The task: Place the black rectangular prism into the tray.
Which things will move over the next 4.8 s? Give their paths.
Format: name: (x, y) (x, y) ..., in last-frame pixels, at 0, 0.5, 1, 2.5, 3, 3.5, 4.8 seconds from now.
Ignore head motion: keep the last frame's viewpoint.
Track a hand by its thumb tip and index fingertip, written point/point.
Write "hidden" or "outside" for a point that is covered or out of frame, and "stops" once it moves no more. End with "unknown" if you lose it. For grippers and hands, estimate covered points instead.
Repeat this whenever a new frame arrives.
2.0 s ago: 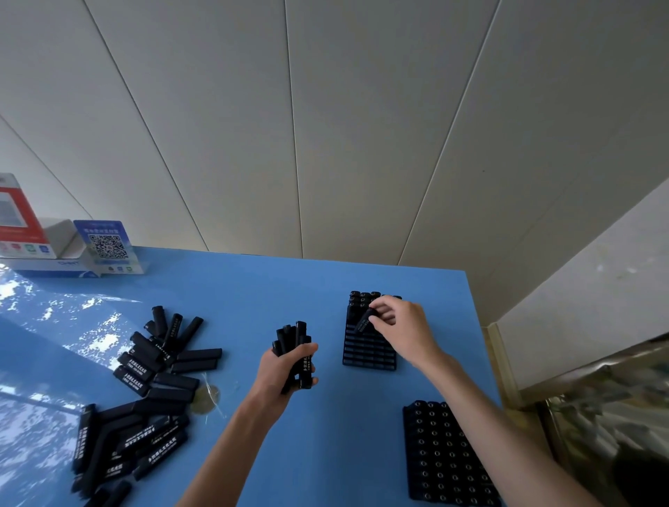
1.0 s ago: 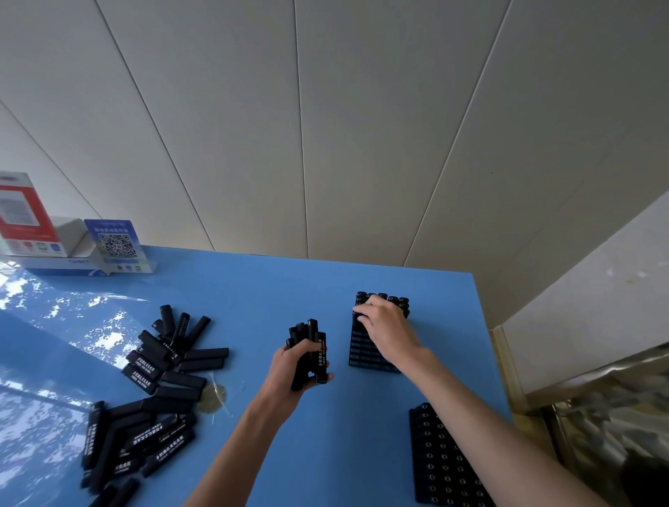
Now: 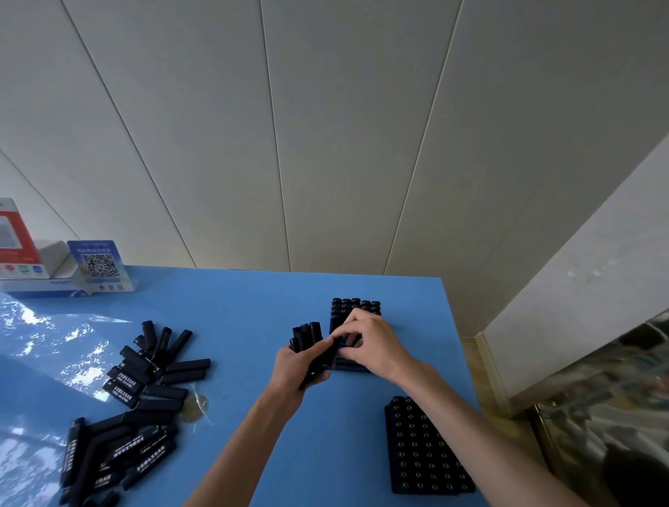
bunch of black lighters: (309, 350) (285, 354) (280, 356) (291, 352) (305, 351) (295, 356) (292, 349)
black lighter: (331, 351) (358, 316) (353, 322) (345, 327) hidden hidden hidden
black lighter: hidden hidden hidden (306, 341) (332, 339) (341, 334) (354, 322)
left hand: (333, 340)/(330, 349) (305, 343)/(301, 345) (299, 347)/(295, 347) (306, 346)/(305, 349) (326, 345)/(326, 349) (316, 349)/(313, 351) (314, 345)/(309, 348)
right hand: (335, 353)/(329, 338) (356, 331)/(362, 327) (355, 320)/(364, 329) (344, 325)/(358, 337) (346, 332)/(333, 320) (351, 326)/(353, 322) (354, 323)/(351, 313)

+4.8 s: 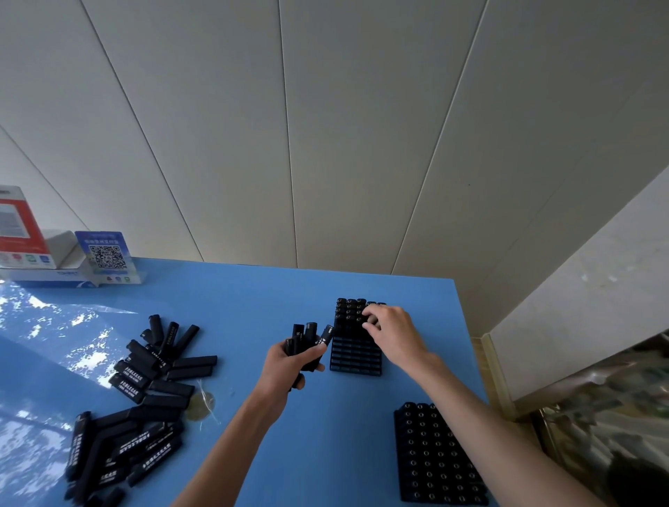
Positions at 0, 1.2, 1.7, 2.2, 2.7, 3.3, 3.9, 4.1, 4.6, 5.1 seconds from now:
bunch of black lighters: (302, 350) (303, 343) (304, 343) (305, 342) (326, 341) (314, 341) (299, 345) stops
black lighter: (324, 339) (377, 323) (371, 325) (372, 325) hidden hidden hidden hidden hidden hidden
black lighter: hidden hidden (315, 330) (329, 333) (361, 336) (368, 332) (388, 322) stops
black lighter: hidden hidden hidden hidden hidden hidden (310, 330) (311, 329) (319, 332) (323, 334)
left hand: (325, 347)/(319, 349) (317, 339)/(315, 342) (318, 337)/(317, 339) (329, 344)/(328, 339) (353, 351)/(345, 345) (336, 347)/(330, 349) (314, 335)/(314, 337) (313, 333)/(313, 336) (312, 336)/(313, 338) (316, 339)/(320, 336)
right hand: (365, 324)/(362, 314) (381, 322)/(379, 315) (374, 329)/(371, 320) (375, 325)/(371, 318) (369, 318)/(371, 340) (386, 322)/(381, 320) (390, 323)/(386, 319) (387, 323)/(383, 316) (387, 325)/(383, 320) (381, 321)/(381, 321)

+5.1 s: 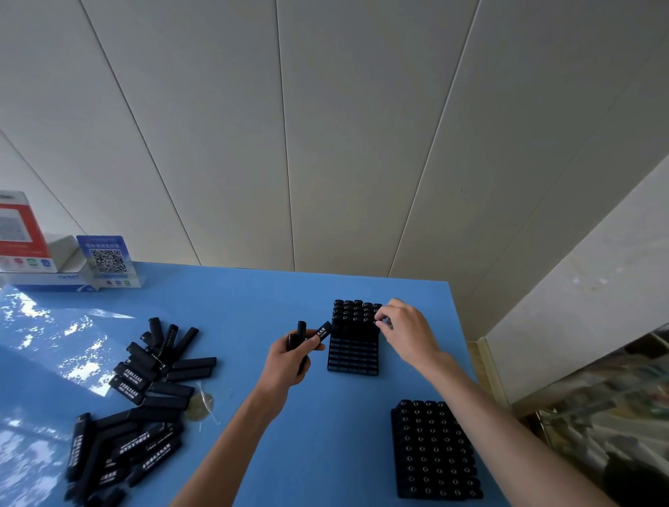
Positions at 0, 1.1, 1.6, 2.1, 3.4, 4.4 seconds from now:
bunch of black lighters: (298, 343) (296, 336) (273, 341) (280, 344) (298, 336) hidden
black lighter: (321, 333) (321, 336) (341, 339) (340, 330) hidden hidden
black lighter: hidden hidden hidden hidden (318, 332) (352, 330)
left hand: (314, 339)/(318, 336) (322, 338)/(320, 340) (291, 337)/(287, 346) (288, 342)/(299, 341) (329, 339)/(322, 338) (291, 337)/(285, 347)
right hand: (377, 322)/(377, 322) (330, 347)/(328, 340) (341, 334)/(347, 332) (343, 327)/(342, 319) (337, 334)/(328, 331) (357, 330)/(355, 322)

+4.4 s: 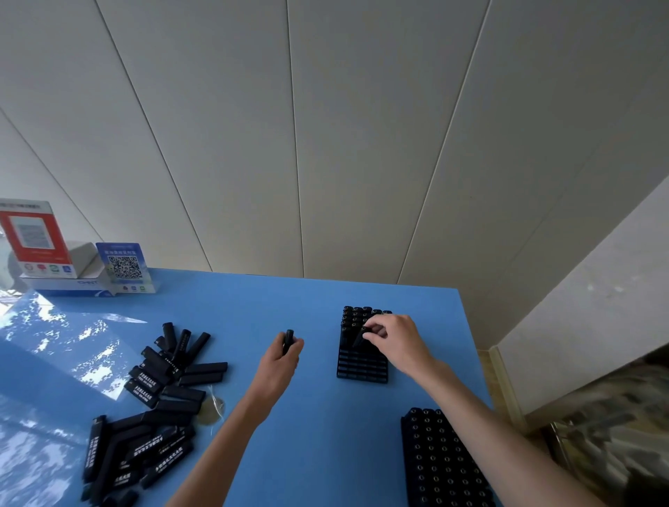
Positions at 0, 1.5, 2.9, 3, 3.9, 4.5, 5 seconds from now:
black lighter: (287, 343) (341, 345) (369, 335) (368, 335) hidden hidden hidden
left hand: (300, 343)/(295, 352) (341, 350)/(345, 343) (305, 337)/(307, 329) (306, 336)/(308, 328) (317, 347)/(320, 334) (272, 440)/(276, 424) outside
right hand: (365, 337)/(363, 329) (361, 350)/(353, 331) (372, 337)/(368, 327) (372, 337)/(368, 327) (361, 336)/(356, 330) (313, 412)/(307, 398) outside

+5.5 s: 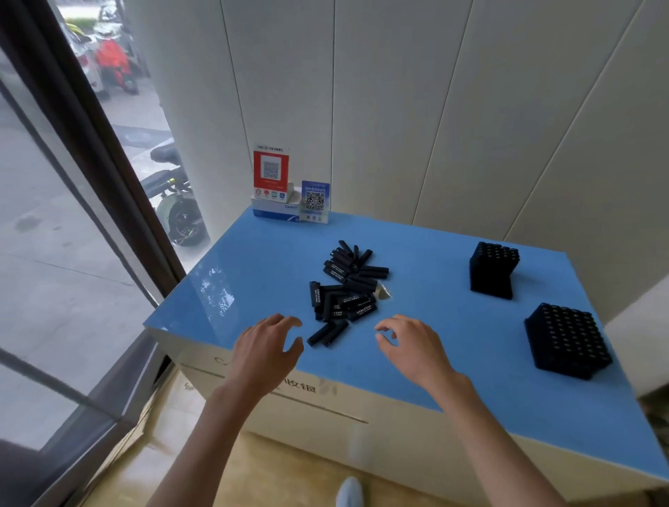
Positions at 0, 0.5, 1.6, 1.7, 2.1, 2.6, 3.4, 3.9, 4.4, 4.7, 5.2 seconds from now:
handful of black lighters: (336, 270) (336, 270) (340, 271) (340, 271) (339, 272) (305, 245) (282, 251) (290, 247) (344, 252) (395, 296) (475, 341)
small bunch of black lighters: hidden (373, 272) (373, 272) (373, 272) (373, 272) (370, 273) (368, 273) (369, 256) (420, 282) (486, 334) (581, 375)
left hand: (301, 331)/(301, 318) (289, 274)/(293, 265) (334, 279)/(346, 258) (337, 280)/(344, 260) (337, 275)/(336, 266) (314, 253)/(307, 252) (292, 257)/(286, 255) (299, 252)/(295, 250) (364, 259)/(348, 258) (410, 310)/(400, 304) (503, 358)/(481, 346)
right hand: (379, 331)/(377, 329) (357, 281)/(355, 281) (379, 267)/(379, 269) (380, 267)/(380, 268) (385, 269)/(385, 271) (361, 271)/(375, 259) (366, 272)/(375, 268) (360, 252)/(364, 253) (409, 270)/(409, 276) (475, 322)/(473, 328) (575, 367)/(570, 372)

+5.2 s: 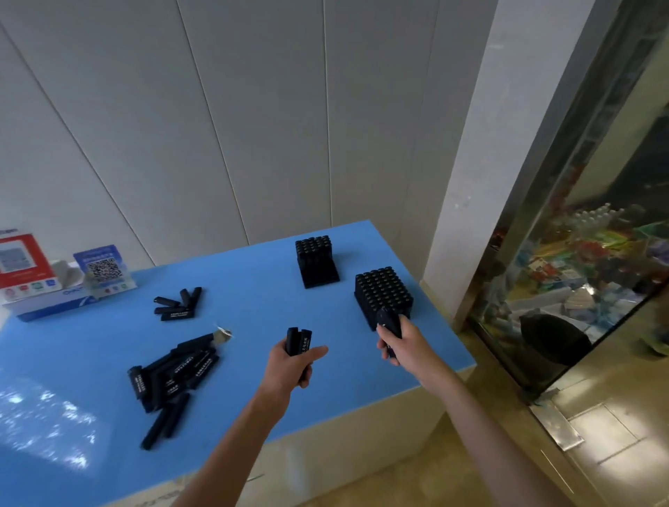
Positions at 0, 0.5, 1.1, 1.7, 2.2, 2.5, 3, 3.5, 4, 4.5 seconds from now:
handful of black lighters: (299, 350) (305, 301) (317, 267) (298, 269) (278, 272) (279, 279) (280, 277) (283, 273) (296, 266) (288, 270)
small bunch of black lighters: (390, 328) (362, 276) (330, 255) hidden hidden hidden hidden hidden hidden hidden
black lighter: hidden hidden hidden (330, 241) (332, 244) (329, 248) (326, 252) (323, 253) hidden hidden
black lighter: hidden hidden hidden hidden hidden hidden hidden hidden (307, 253) (324, 258)
left hand: (326, 352)/(306, 352) (327, 294)/(315, 301) (335, 251)/(328, 266) (305, 259)/(304, 263) (289, 262)/(287, 266) (291, 268)/(289, 273) (293, 267)/(290, 272) (292, 267)/(291, 269) (312, 258)/(306, 264) (305, 261)/(299, 266)
right hand: (379, 328)/(380, 332) (354, 278)/(354, 280) (326, 263)/(329, 258) (323, 243)/(329, 251) (328, 247)/(336, 243) (327, 248)/(328, 247) (324, 254)/(326, 251) (323, 253)/(322, 250) (313, 246)/(310, 249) (329, 251)/(327, 249)

